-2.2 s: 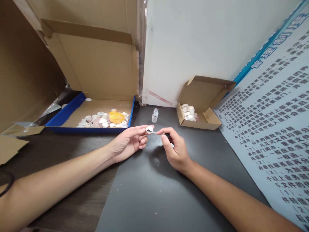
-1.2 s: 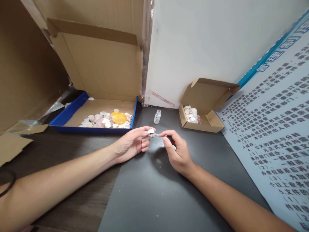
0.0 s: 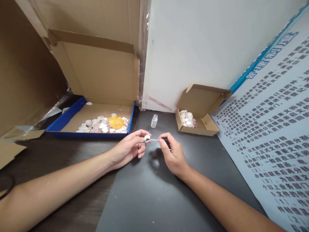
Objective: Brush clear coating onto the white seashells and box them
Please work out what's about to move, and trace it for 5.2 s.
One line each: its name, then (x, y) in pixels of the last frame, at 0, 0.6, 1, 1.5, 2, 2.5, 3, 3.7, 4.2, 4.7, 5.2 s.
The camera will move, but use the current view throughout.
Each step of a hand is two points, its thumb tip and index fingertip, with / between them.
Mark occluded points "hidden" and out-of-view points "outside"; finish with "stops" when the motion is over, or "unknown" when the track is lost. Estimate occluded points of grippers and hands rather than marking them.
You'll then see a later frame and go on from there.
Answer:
right hand: (160, 140)/(158, 144) (158, 143)/(155, 143) (158, 141)/(160, 148) (158, 142)/(161, 149) (160, 142)/(163, 150) (156, 146)/(159, 149) (157, 144)/(162, 151) (158, 145)/(162, 151) (159, 144)/(163, 151) (157, 145)/(161, 151) (158, 144)/(161, 149)

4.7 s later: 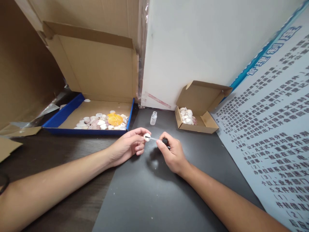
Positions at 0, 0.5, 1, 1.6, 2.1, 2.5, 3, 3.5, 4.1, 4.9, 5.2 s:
small white seashell: (147, 137) (149, 134) (148, 135) (147, 138) (145, 139) (145, 139) (145, 139) (145, 140) (144, 143) stops
left hand: (148, 139)/(149, 135) (148, 133)/(151, 134) (147, 134)/(145, 136) (147, 136)/(145, 138) (146, 136)/(143, 139) (145, 138)/(142, 140) (145, 138)/(142, 140) (145, 139)/(143, 141) (146, 141)/(141, 143) stops

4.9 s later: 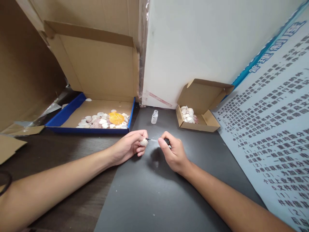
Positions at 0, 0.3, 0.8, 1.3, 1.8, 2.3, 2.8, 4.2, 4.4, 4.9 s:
small white seashell: (144, 142) (144, 141) (145, 141) (149, 137) (148, 136) (148, 137) (149, 138) (151, 140) (152, 141) (152, 142)
black-capped applicator brush: (160, 141) (160, 141) (161, 143) (163, 138) (163, 136) (162, 141) (162, 141) (162, 144) (163, 144) (166, 137)
left hand: (146, 141)/(142, 142) (147, 141)/(142, 142) (147, 140)/(143, 141) (150, 138)/(148, 139) (151, 137)/(147, 138) (151, 138)/(147, 138) (151, 140)/(147, 140) (153, 142)/(148, 143) (153, 144)/(148, 144) (154, 144)/(149, 146)

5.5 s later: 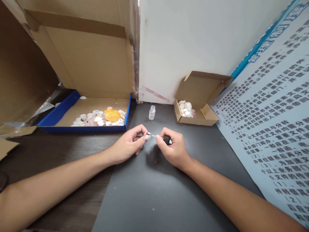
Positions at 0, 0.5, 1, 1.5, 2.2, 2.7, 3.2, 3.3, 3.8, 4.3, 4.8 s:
black-capped applicator brush: (160, 137) (160, 140) (162, 134) (162, 134) (157, 135) (159, 131) (159, 133) (159, 133) (160, 132) (161, 131) (160, 135)
right hand: (158, 135)/(164, 142) (157, 136)/(164, 144) (158, 134)/(163, 141) (158, 135)/(161, 142) (155, 135)/(154, 137) (157, 133)/(155, 133) (157, 134)/(159, 135) (157, 135)/(158, 136) (158, 132)/(159, 135) (157, 133)/(160, 137) (157, 136)/(159, 139)

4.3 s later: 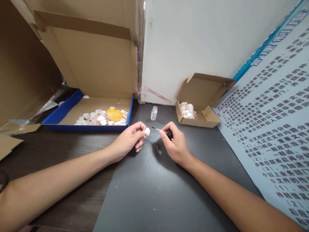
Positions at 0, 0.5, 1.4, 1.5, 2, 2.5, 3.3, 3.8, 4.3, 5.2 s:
black-capped applicator brush: (163, 131) (163, 135) (160, 138) (160, 135) (158, 138) (157, 139) (158, 137) stops
right hand: (160, 133)/(162, 137) (159, 137)/(161, 139) (157, 136)/(161, 141) (157, 136)/(161, 141) (158, 135)/(160, 140) (156, 136)/(158, 142) (156, 136)/(159, 141) (157, 137)/(153, 139) (157, 136)/(152, 140) (156, 136)/(159, 141)

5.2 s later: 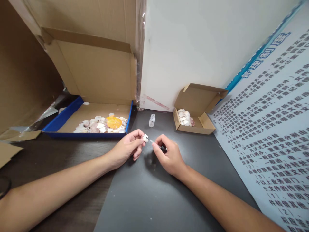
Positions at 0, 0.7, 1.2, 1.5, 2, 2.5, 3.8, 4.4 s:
small white seashell: (145, 138) (146, 140) (146, 140) (147, 141) (149, 143) (148, 143) stops
black-capped applicator brush: (157, 145) (158, 144) (158, 144) (159, 145) (160, 149) (158, 152) (162, 144) (159, 152)
left hand: (147, 140)/(144, 141) (149, 139)/(144, 142) (149, 139)/(144, 141) (151, 141)/(145, 143) (151, 145)/(146, 146) (151, 144)/(146, 146) stops
right hand: (154, 144)/(156, 149) (154, 144)/(155, 150) (154, 145)/(159, 153) (156, 146)/(162, 155) (156, 147)/(164, 156) (154, 149)/(163, 157) (158, 144)/(166, 154) (155, 151)/(163, 159)

